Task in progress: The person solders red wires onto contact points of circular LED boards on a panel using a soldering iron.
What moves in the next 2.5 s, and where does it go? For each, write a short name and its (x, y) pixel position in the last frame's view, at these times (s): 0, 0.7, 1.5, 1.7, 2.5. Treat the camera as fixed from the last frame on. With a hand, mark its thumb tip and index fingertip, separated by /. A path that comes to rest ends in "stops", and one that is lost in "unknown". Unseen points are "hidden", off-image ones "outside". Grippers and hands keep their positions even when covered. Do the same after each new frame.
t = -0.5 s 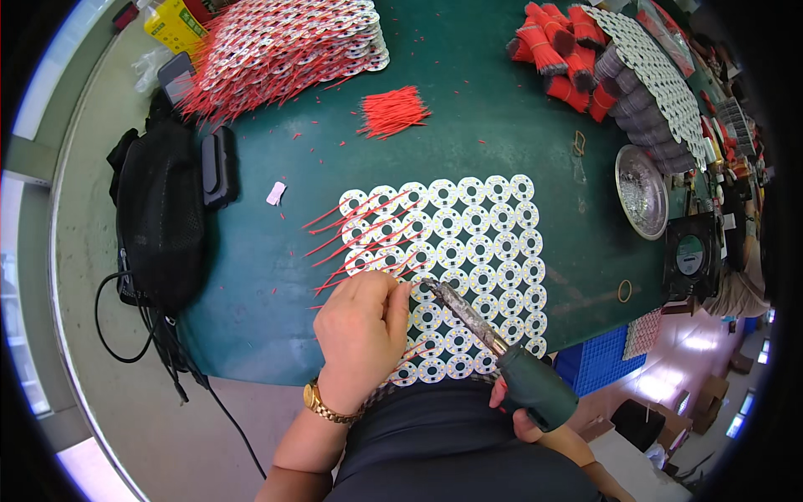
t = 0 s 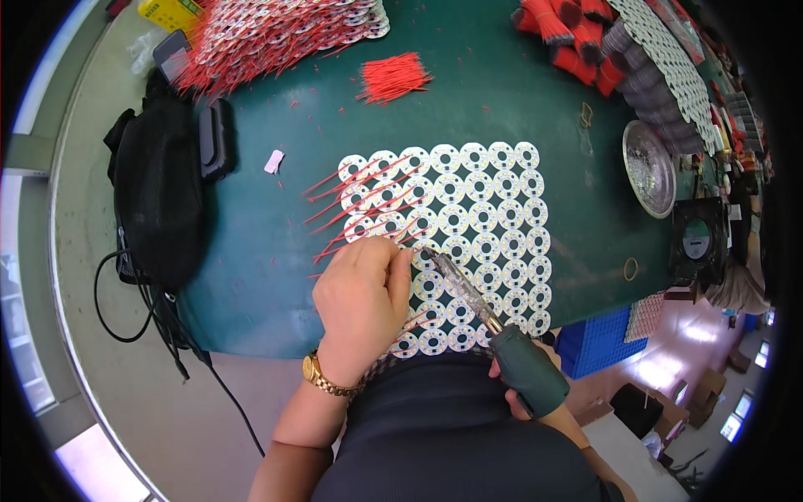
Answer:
green soldering gun: (512, 348) (551, 277) (559, 275) (577, 287) (518, 324)
panel of white circular LED boards: (449, 246) (447, 241) (481, 259) stops
small bunch of red wires: hidden hidden (371, 75) (371, 115) (407, 239)
left hand: (405, 251)/(393, 264) (392, 259)/(386, 243) (365, 78)/(362, 78) (367, 122)/(372, 125) (415, 241)/(408, 246)
right hand: (503, 383)/(498, 369) (572, 327)/(511, 286) (556, 332)/(516, 279) (578, 346)/(537, 288) (490, 368)/(495, 336)

